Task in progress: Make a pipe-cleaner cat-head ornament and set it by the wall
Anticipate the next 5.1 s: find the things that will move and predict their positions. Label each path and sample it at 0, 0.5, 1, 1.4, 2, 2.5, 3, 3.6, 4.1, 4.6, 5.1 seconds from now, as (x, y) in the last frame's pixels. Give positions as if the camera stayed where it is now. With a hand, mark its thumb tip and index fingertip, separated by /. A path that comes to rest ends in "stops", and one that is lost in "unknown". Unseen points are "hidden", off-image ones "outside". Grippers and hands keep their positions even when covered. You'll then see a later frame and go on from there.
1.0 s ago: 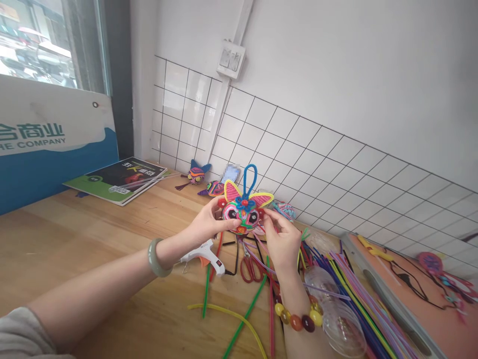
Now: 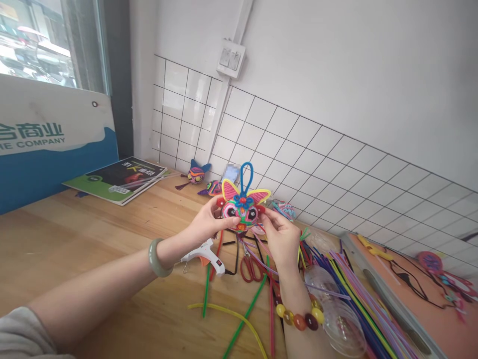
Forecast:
colorful pipe-cleaner cat-head ornament with yellow-pink ears and blue loop: (243, 209) (243, 210) (243, 210) (244, 211) (245, 213) (246, 215) (241, 209) (241, 210) (242, 211) (244, 215) (248, 229)
left hand: (241, 221)/(235, 202) (243, 220)/(236, 203) (242, 220)/(236, 203) (240, 221)/(237, 204) (244, 225)/(237, 204) (244, 229)/(238, 205) (239, 218)/(235, 203) (240, 218)/(236, 203) (241, 221)/(236, 205) (242, 223)/(238, 205) (246, 242)/(244, 209)
right hand: (262, 214)/(260, 209) (265, 214)/(261, 207) (265, 214)/(261, 207) (269, 212)/(264, 205) (264, 214)/(260, 210) (262, 213)/(258, 213) (268, 211)/(262, 206) (266, 214)/(261, 208) (265, 217)/(259, 211) (270, 213)/(272, 202) (272, 216)/(271, 205)

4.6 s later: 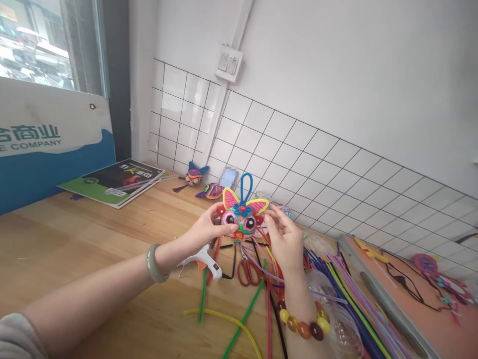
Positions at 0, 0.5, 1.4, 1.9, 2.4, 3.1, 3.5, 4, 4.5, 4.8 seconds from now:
colorful pipe-cleaner cat-head ornament with yellow-pink ears and blue loop: (241, 218) (245, 233) (240, 246) (235, 249) stops
left hand: (239, 227)/(235, 208) (242, 246)/(241, 213) (233, 265)/(246, 230) (228, 264)/(243, 233) (228, 265)/(242, 233) (227, 262)/(240, 232) (228, 263)/(236, 239) stops
right hand: (267, 216)/(269, 205) (269, 220)/(268, 209) (255, 229)/(246, 225) (251, 232)/(242, 227) (252, 233)/(242, 230) (245, 235)/(242, 235) (244, 236)/(240, 236) (243, 236)/(240, 236) (247, 236)/(240, 235) (247, 235)/(241, 235)

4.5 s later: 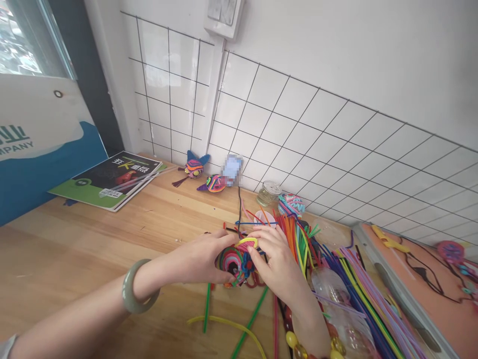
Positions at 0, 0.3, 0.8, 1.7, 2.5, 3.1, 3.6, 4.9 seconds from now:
colorful pipe-cleaner cat-head ornament with yellow-pink ears and blue loop: (238, 263) (238, 262) (240, 236) (243, 243) (242, 241) stops
left hand: (231, 280)/(238, 252) (230, 280)/(240, 249) (234, 244)/(236, 218) (239, 258)/(242, 224) (236, 255)/(239, 222) (236, 258)/(240, 223) (238, 256)/(240, 225) (237, 252)/(238, 223)
right hand: (252, 246)/(245, 245) (252, 245)/(246, 243) (283, 228)/(284, 212) (264, 236)/(259, 230) (266, 234)/(259, 228) (267, 234)/(259, 230) (264, 235)/(257, 229) (259, 235)/(254, 227)

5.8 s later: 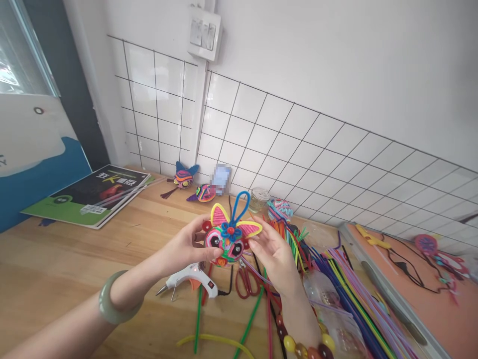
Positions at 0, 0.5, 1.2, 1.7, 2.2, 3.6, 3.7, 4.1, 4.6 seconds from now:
colorful pipe-cleaner cat-head ornament with yellow-pink ears and blue loop: (228, 239) (223, 230) (234, 230) (237, 225) (262, 215) (303, 217) (302, 218) (230, 214) (174, 218)
left hand: (222, 251)/(222, 223) (221, 238)/(218, 215) (223, 247)/(222, 217) (217, 232)/(215, 212) (213, 225)/(207, 237) unknown
right hand: (250, 239)/(252, 218) (244, 245)/(249, 214) (246, 239)/(244, 221) (246, 237)/(252, 215) (280, 222)/(269, 216) (322, 223)/(310, 223) (320, 223)/(309, 225) (245, 217)/(239, 215) (180, 230)/(186, 210)

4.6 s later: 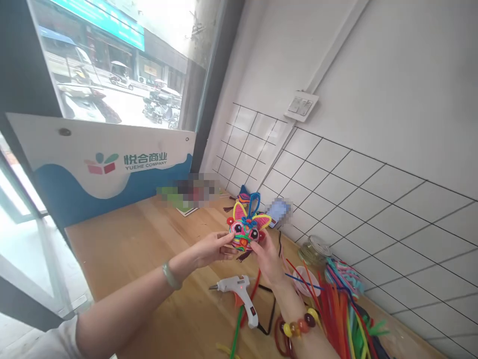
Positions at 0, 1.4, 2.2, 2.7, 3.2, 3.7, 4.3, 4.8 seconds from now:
left hand: (236, 232)/(241, 240) (221, 230)/(219, 229) (222, 230)/(218, 238) (220, 225)/(219, 237) (219, 226)/(218, 237) (220, 226)/(218, 238) (220, 227)/(218, 236) (224, 231)/(218, 237)
right hand: (251, 240)/(254, 226) (244, 238)/(246, 228) (250, 234)/(249, 231) (257, 218)/(255, 217) (251, 219)/(252, 218) (257, 219)/(258, 219) stops

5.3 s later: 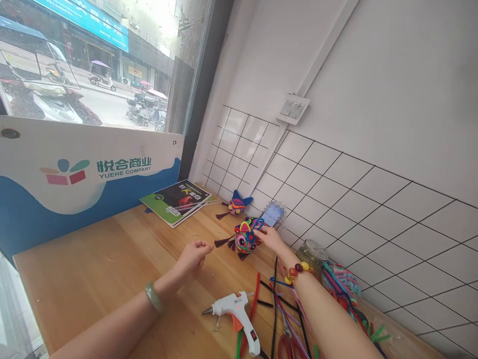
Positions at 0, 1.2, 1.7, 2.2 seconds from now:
left hand: (217, 245)/(209, 250) (213, 242)/(208, 245) (212, 241)/(205, 246) (209, 238)/(206, 244)

